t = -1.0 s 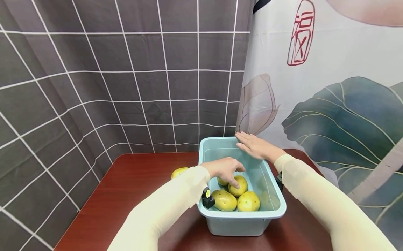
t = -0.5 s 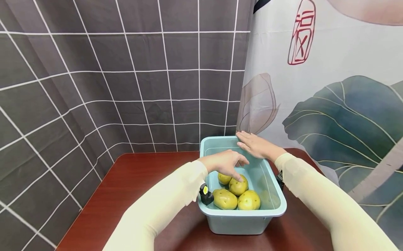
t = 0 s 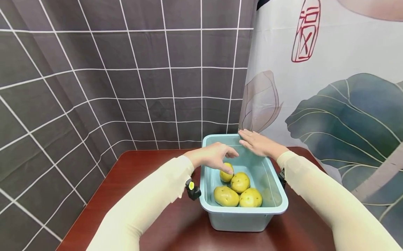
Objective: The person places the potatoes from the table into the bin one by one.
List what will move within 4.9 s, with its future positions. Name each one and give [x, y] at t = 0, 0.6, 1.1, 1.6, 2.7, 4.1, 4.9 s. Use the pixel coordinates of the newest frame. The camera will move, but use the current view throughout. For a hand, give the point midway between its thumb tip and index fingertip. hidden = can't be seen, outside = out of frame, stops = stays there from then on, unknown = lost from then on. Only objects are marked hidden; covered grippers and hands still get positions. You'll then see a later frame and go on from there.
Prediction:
yellow potato: [184, 171] [184, 171] [184, 171] [184, 171] [186, 169] [185, 169] [182, 163]
left hand: [238, 165] [214, 155] [193, 154] [185, 162] [188, 170] [188, 171] [186, 164]

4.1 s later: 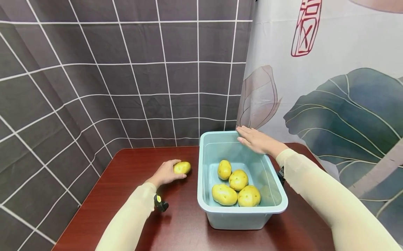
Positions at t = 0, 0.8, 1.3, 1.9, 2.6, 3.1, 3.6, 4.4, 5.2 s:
yellow potato: [182, 168] [178, 162] [180, 157] [185, 149] [202, 147] [223, 154] [237, 162] [242, 165] [238, 168]
left hand: [186, 169] [183, 162] [184, 157] [190, 149] [207, 147] [227, 154] [241, 162] [246, 165] [241, 168]

